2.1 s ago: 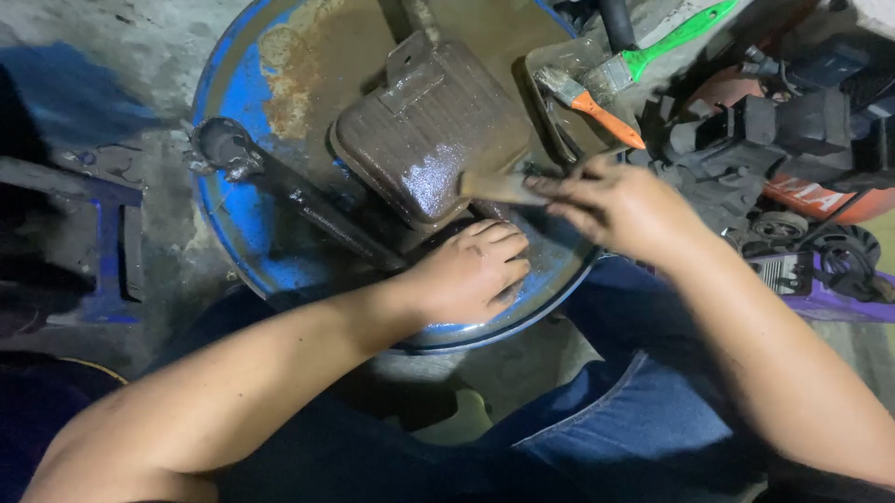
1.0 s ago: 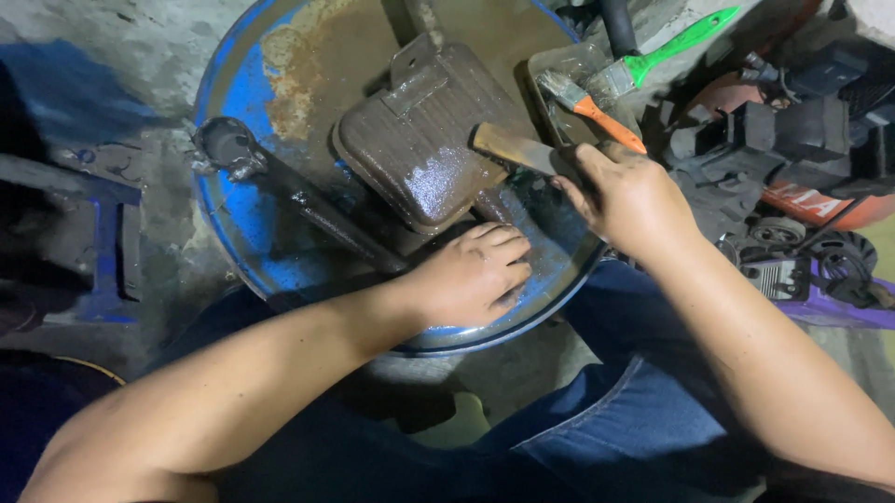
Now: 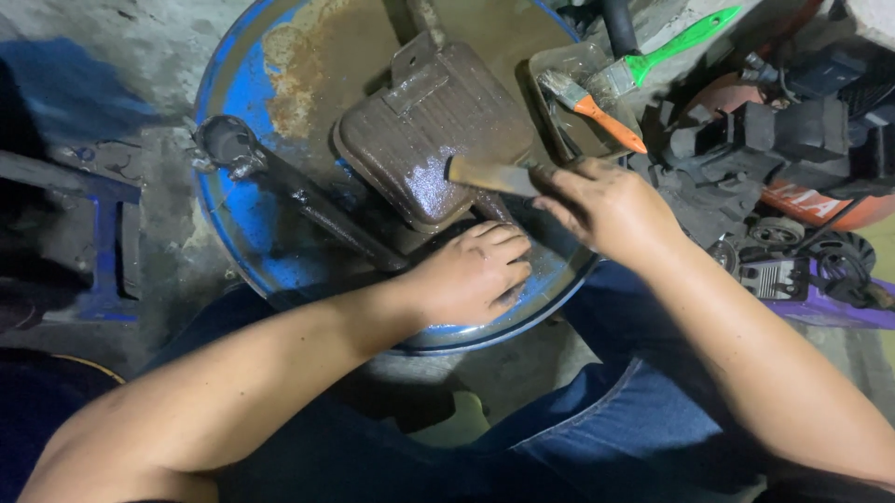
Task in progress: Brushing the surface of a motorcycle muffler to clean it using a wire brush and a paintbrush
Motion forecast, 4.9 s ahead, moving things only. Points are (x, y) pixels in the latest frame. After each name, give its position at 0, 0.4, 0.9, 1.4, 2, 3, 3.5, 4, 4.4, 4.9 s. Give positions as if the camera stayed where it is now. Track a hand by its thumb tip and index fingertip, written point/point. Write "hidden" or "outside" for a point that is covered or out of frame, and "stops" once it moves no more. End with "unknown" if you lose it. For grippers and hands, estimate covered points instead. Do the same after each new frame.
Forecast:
wooden-handled wire brush: (536, 183) (517, 207) (537, 193) (632, 135) (622, 149) (581, 162) (583, 161) (586, 169) (539, 195) (531, 201)
right hand: (547, 200)/(553, 182) (526, 225)/(529, 202) (546, 215)/(553, 185) (641, 155)/(655, 130) (616, 164)/(627, 147) (583, 176)/(576, 142) (587, 181)/(584, 153) (588, 194)/(586, 161) (541, 218)/(529, 186) (530, 225)/(520, 196)

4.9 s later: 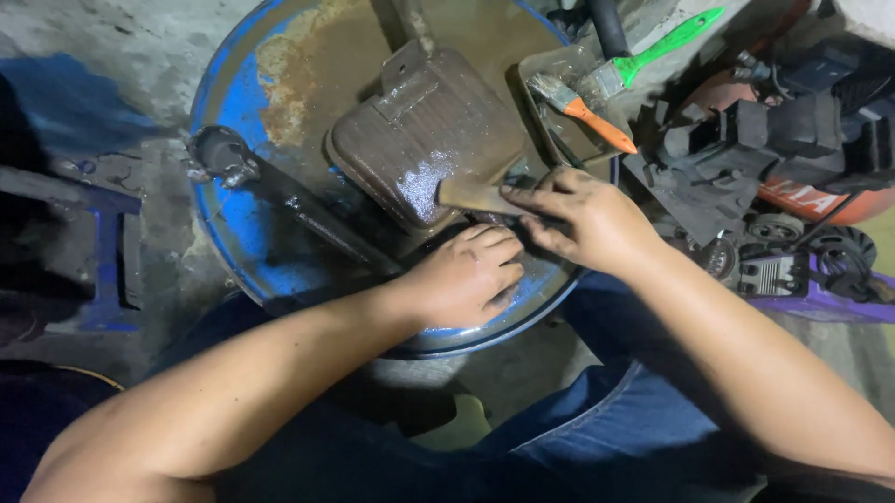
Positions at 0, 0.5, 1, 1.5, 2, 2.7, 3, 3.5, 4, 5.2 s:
wooden-handled wire brush: (526, 204) (518, 203) (499, 184) (487, 178) (490, 185) (508, 169) (488, 172) (521, 135) (526, 120) (477, 88)
right hand: (526, 228)/(515, 199) (517, 222)/(505, 198) (505, 206)/(476, 179) (505, 206)/(466, 183) (501, 211)/(465, 189) (512, 193)/(507, 174) (485, 198)/(485, 177) (511, 156)/(511, 125) (519, 135)/(521, 107) (478, 100)/(467, 67)

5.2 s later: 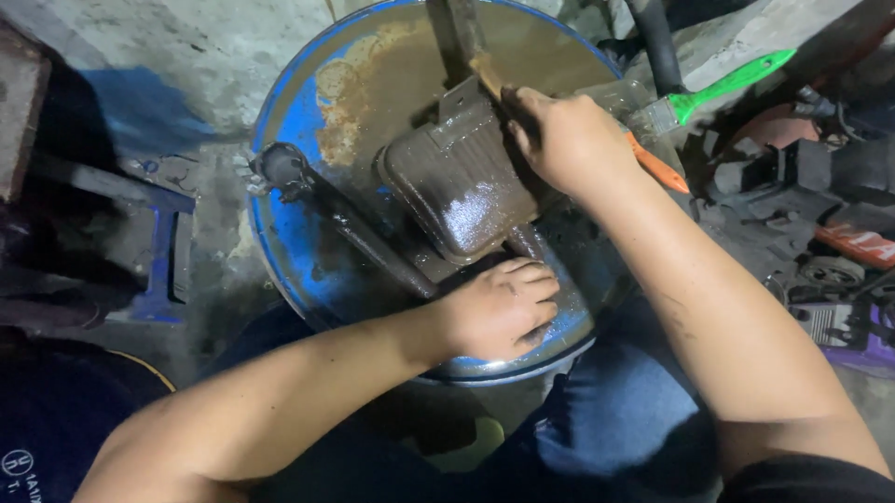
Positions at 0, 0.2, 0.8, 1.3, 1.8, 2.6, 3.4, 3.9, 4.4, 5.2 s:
wooden-handled wire brush: (520, 117) (539, 141) (531, 157) (523, 156) (534, 143) (504, 183) (546, 150) (535, 129) (568, 111) (662, 151)
right hand: (521, 129)/(512, 97) (541, 160)/(543, 120) (525, 190)/(525, 135) (524, 183)/(521, 140) (540, 177)/(535, 133) (518, 207)/(507, 171) (547, 178)/(553, 134) (538, 155)/(543, 116) (566, 108)/(558, 81) (663, 174)/(669, 154)

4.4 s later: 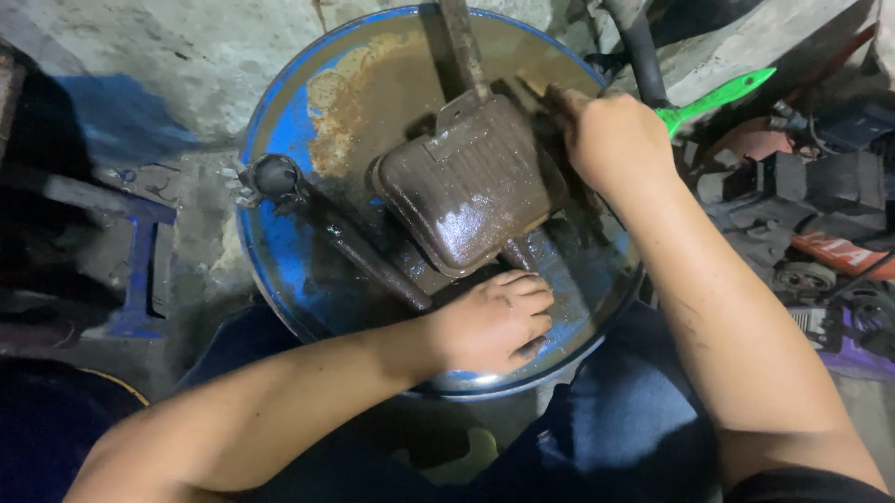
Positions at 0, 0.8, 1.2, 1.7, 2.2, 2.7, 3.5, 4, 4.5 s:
wooden-handled wire brush: (566, 119) (656, 159) (653, 188) (627, 187) (584, 194) (590, 194) (539, 191) (550, 179) (602, 184)
right hand: (565, 116)/(556, 90) (657, 182)/(663, 162) (655, 200)/(648, 192) (628, 212)/(629, 172) (578, 213)/(554, 182) (588, 221)/(561, 201) (545, 220)/(506, 201) (551, 205)/(517, 180) (606, 210)/(568, 178)

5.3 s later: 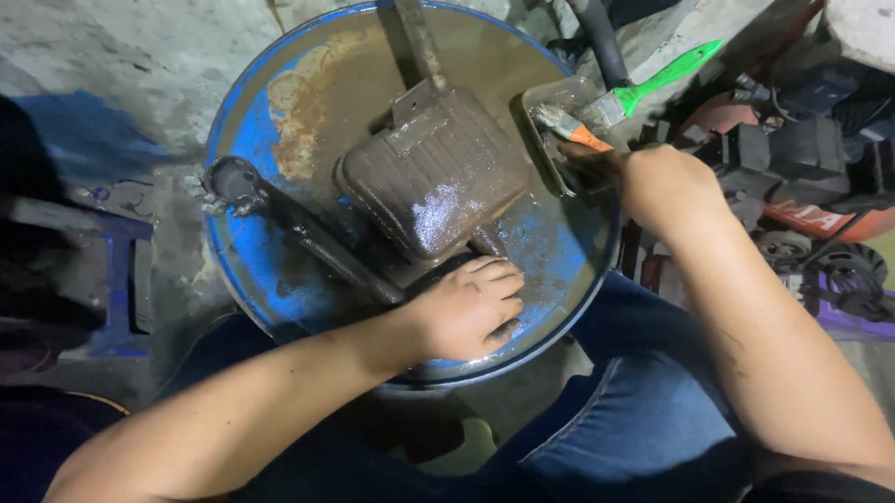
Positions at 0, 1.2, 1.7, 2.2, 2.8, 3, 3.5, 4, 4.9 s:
wooden-handled wire brush: (622, 168) (574, 210) (562, 226) (548, 216) (543, 231) (521, 215) (505, 224) (515, 233) (621, 174)
right hand: (631, 182)/(622, 172) (580, 227)/(555, 208) (569, 246)/(551, 225) (556, 232)/(527, 204) (547, 252)/(525, 220) (530, 231)/(507, 197) (501, 238)/(479, 214) (508, 253)/(490, 237) (627, 194)/(622, 179)

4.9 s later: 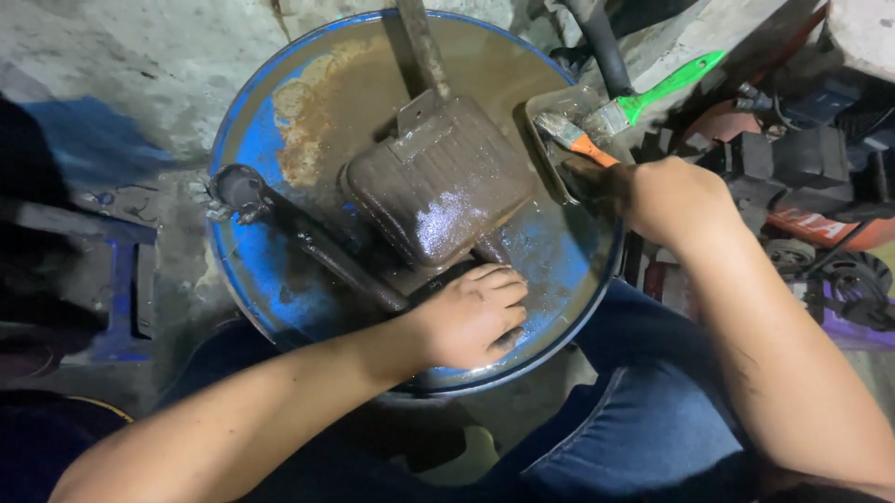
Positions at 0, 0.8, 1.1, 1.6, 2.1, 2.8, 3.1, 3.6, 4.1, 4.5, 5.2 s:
wooden-handled wire brush: (622, 184) (528, 233) (546, 225) (514, 241) (521, 233) (581, 176) (561, 188) (558, 184) (505, 207) (475, 224) (479, 227)
right hand: (628, 204)/(623, 189) (539, 253)/(525, 223) (553, 246)/(535, 221) (510, 262)/(491, 238) (525, 259)/(505, 239) (589, 210)/(545, 197) (575, 226)/(519, 210) (573, 216)/(520, 201) (521, 232)/(469, 228) (467, 247)/(434, 252) (471, 247)/(437, 253)

